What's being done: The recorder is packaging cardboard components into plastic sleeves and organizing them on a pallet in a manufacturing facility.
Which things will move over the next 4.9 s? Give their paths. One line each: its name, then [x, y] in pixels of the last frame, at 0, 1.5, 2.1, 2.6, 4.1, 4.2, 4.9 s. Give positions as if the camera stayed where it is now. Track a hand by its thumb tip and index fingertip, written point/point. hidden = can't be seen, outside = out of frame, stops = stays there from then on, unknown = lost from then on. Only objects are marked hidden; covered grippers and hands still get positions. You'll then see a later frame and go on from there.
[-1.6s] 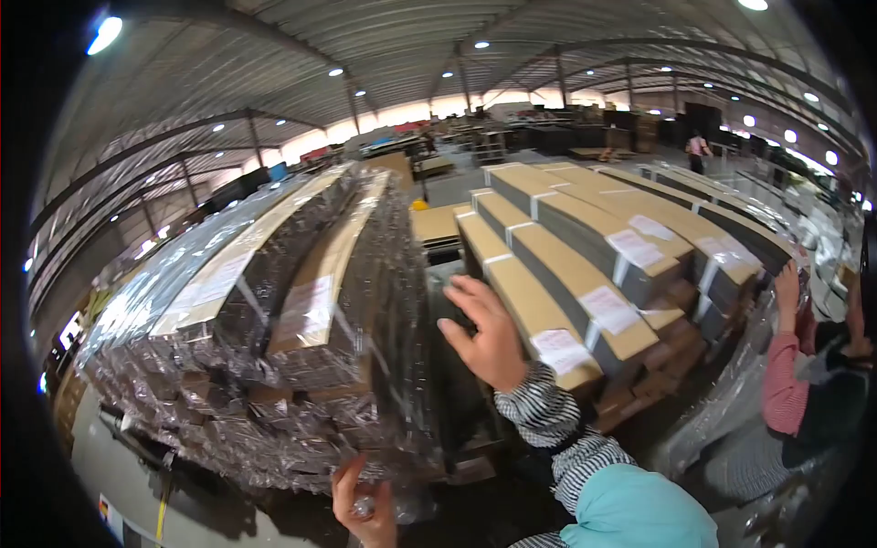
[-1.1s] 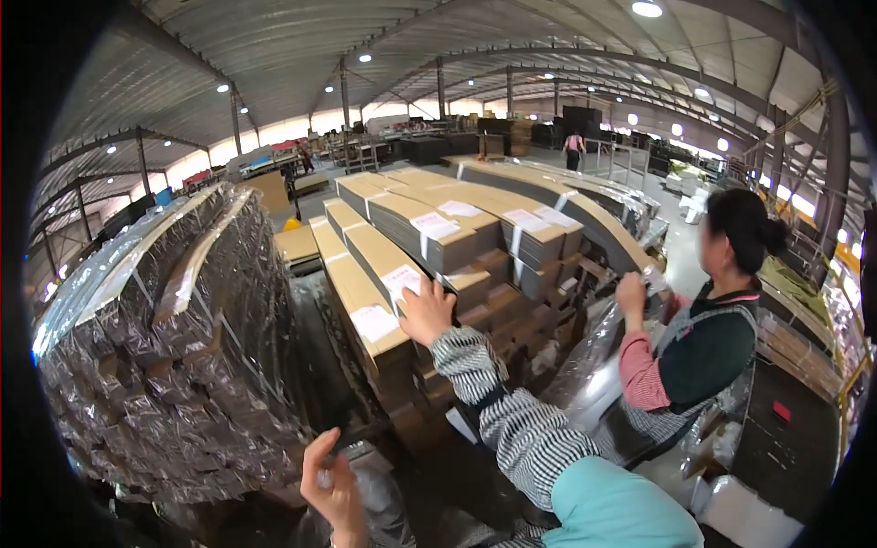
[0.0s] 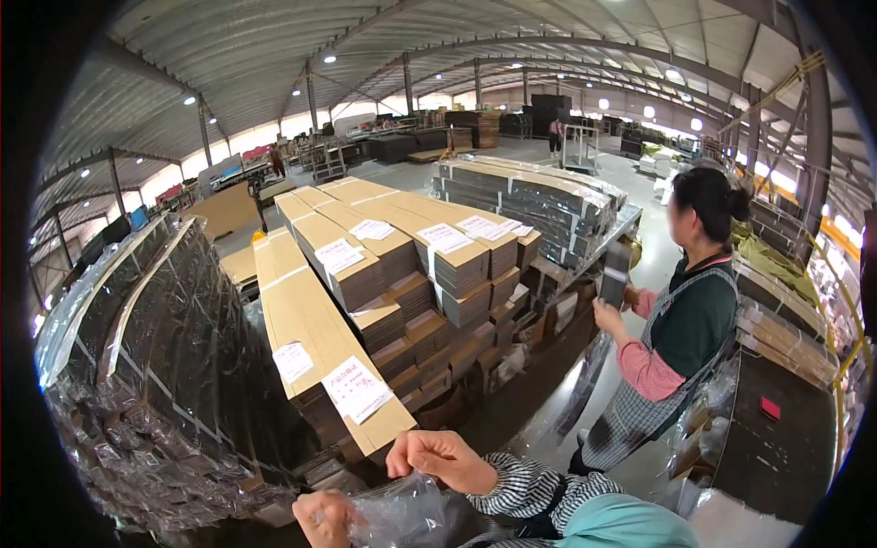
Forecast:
long strapped cardboard bundle: [326, 333] [326, 333] [339, 361] [341, 374] [320, 450] [326, 459] [370, 527]
bunch of clear plastic sleeves: [400, 514] [402, 474] [358, 491] hidden hidden hidden hidden
left hand: [340, 500]/[347, 517] [331, 407]/[335, 410] [324, 423]/[324, 429] [376, 479]/[378, 489] [378, 523]/[361, 508] [377, 526]/[360, 511] [358, 540]/[350, 526]
right hand: [413, 458]/[424, 466] [384, 363]/[383, 363] [395, 385]/[396, 385] [418, 442]/[413, 453] [408, 478]/[408, 474] [410, 481]/[410, 479] [386, 500]/[386, 494]

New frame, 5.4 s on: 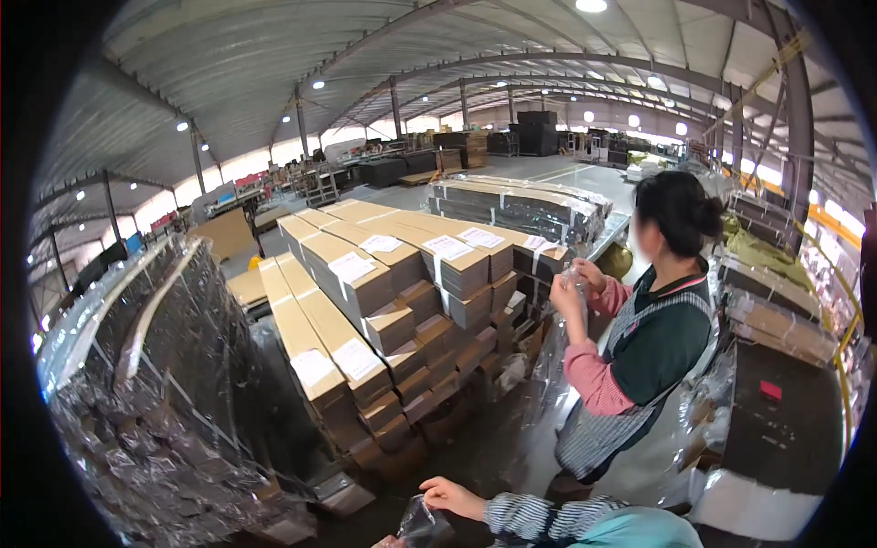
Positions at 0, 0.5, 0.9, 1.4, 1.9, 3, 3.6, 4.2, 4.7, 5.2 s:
long strapped cardboard bundle: [422, 527] [278, 486] [203, 358] [137, 331] stops
long strapped cardboard bundle: [292, 326] [292, 326] [292, 326] [292, 326] [289, 332] [324, 385] [324, 385] [339, 404] [330, 364] [394, 481]
bunch of clear plastic sleeves: hidden outside outside [246, 546] outside [387, 530] [396, 513] [376, 521] [372, 545] outside
left hand: [405, 543]/outside [163, 519]/[153, 489] outside/[195, 547] [216, 525]/[204, 515] [237, 502]/[232, 490] [365, 503]/[378, 506] [351, 474]/[357, 476] [331, 453]/[334, 454] [388, 494]/[384, 494] [368, 538]/[343, 520]
right hand: [428, 506]/[422, 488] outside/[390, 511] [189, 272]/[186, 281] [175, 366]/[174, 349] [318, 409]/[309, 378] [410, 480]/[425, 499] [410, 443]/[412, 443] [398, 417]/[403, 424] [558, 374]/[553, 376] [425, 468]/[421, 472]

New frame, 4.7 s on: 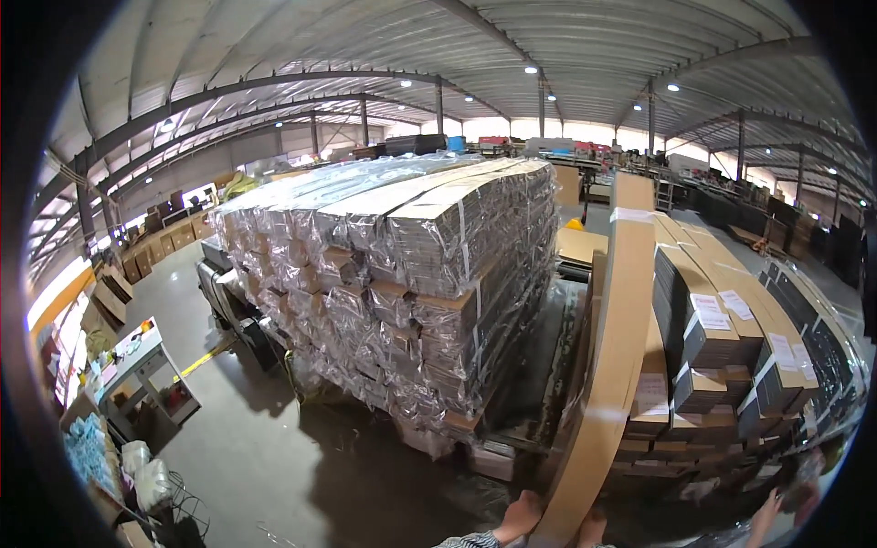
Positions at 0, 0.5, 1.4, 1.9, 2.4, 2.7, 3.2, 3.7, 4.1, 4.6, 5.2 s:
long strapped cardboard bundle: [612, 370] [565, 505] [500, 511] [544, 353] [531, 366] [539, 362] [535, 371] stops
long strapped cardboard bundle: [652, 363] [652, 363] [652, 363] [652, 363] [652, 363] [652, 363] [644, 332] [657, 386] stops
bunch of clear plastic sleeves: [493, 533] [464, 537] [452, 534] [439, 469] [430, 444] [446, 444] [459, 481] [525, 524] [593, 537] [611, 529] outside
left hand: [541, 503]/[539, 499] [493, 522]/[498, 495] [473, 506]/[464, 513] [432, 418]/[433, 405] [399, 428]/[396, 421] [420, 433]/[420, 426] [444, 439]/[450, 423] [524, 472]/[538, 454] [593, 499]/[603, 477] [583, 509]/[570, 523] [573, 523]/[574, 525]
right hand: [724, 532]/[720, 530] [590, 514]/[583, 514] [503, 542]/[538, 515] [524, 417]/[558, 405] [520, 431]/[537, 419] [527, 411]/[544, 408] [630, 403]/[655, 386] [547, 513]/[569, 495] [613, 529]/[615, 526] [649, 523]/[640, 532] outside/[630, 541]

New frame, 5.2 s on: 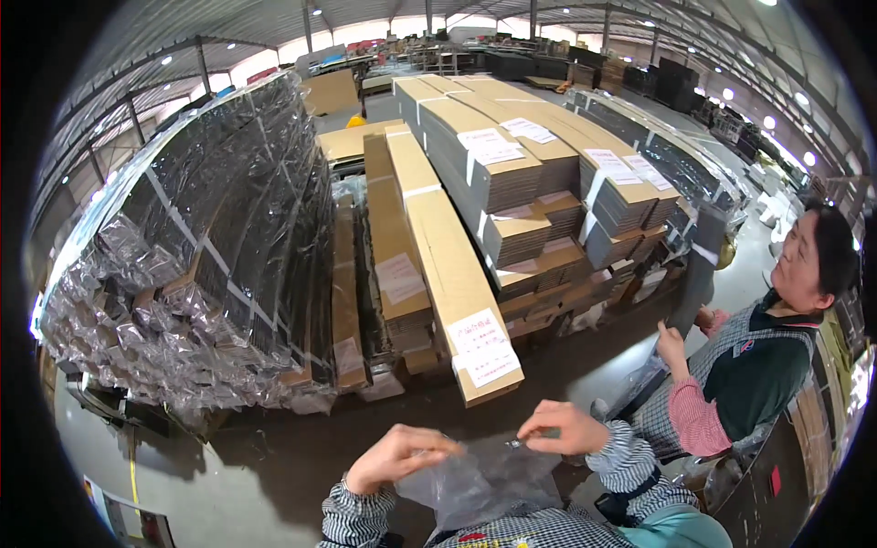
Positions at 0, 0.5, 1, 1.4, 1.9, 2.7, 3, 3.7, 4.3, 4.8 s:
long strapped cardboard bundle: [445, 260] [445, 260] [461, 281] [452, 300] [425, 273] [402, 432] [405, 453] [396, 453] [328, 272] [338, 271]
bunch of clear plastic sleeves: [480, 482] [468, 427] [458, 423] [437, 409] hidden hidden hidden [362, 522] [273, 474] [272, 415]
left hand: [438, 451]/[444, 448] [436, 373]/[437, 382] [442, 372]/[447, 370] [422, 379]/[428, 387] [440, 425]/[442, 424] [404, 433]/[412, 420] [377, 453]/[365, 434] [345, 481]/[354, 487] [225, 435]/[212, 423] [241, 406]/[229, 397]
right hand: [532, 439]/[523, 431] [505, 352]/[504, 348] [516, 347]/[510, 349] [505, 357]/[502, 359] [497, 407]/[493, 410] [458, 411]/[452, 417] [428, 424]/[430, 420] [430, 482]/[436, 438] [336, 306]/[359, 291] [335, 296]/[336, 291]

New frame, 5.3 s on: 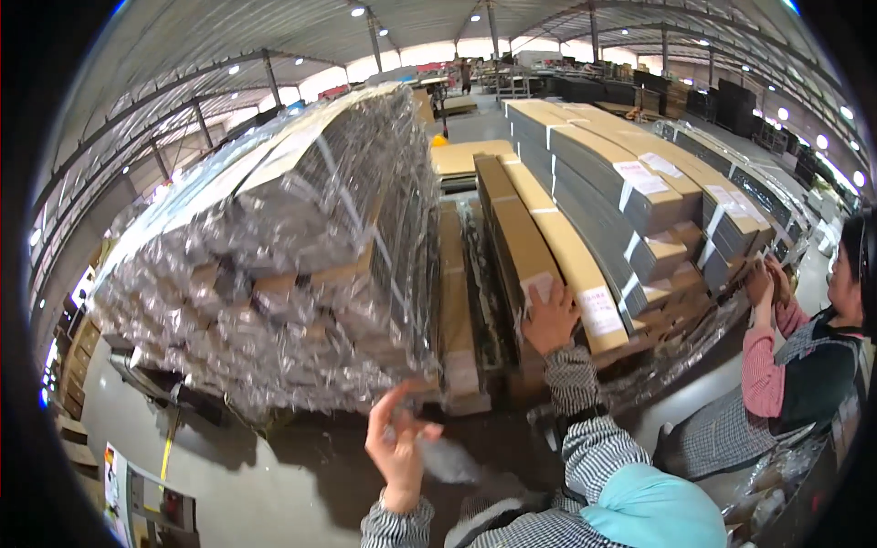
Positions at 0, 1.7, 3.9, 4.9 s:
long strapped cardboard bundle: [521, 240] [561, 290] [515, 370] [523, 421]
bunch of clear plastic sleeves: [449, 462] [577, 461] hidden hidden
left hand: [404, 412]/[393, 389] [550, 431]/[554, 429] [505, 439]/[489, 426] [500, 474]/[487, 444]
right hand: [529, 321]/[543, 290] [619, 414]/[620, 412] [557, 426]/[553, 409] [549, 438]/[545, 434]

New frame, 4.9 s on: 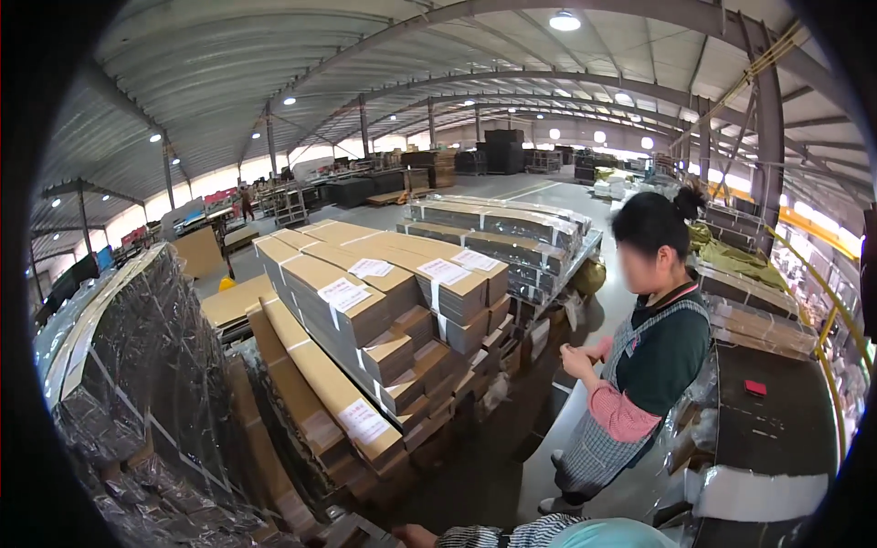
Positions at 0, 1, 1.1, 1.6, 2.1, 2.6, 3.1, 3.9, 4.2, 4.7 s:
long strapped cardboard bundle: [354, 534] outside outside outside [353, 531] [253, 441] stops
bunch of clear plastic sleeves: hidden outside outside outside outside outside outside outside outside [436, 543]
left hand: outside outside outside outside outside outside outside outside/[343, 544] [387, 543]/outside [421, 523]/[427, 520]
right hand: [391, 538]/[386, 536] outside/[393, 547] outside/[398, 545] [412, 534]/[405, 539] outside [254, 419]/[260, 423] [325, 436]/[327, 408] [394, 532]/[390, 527] [454, 518]/[459, 534] [466, 480]/[470, 477]

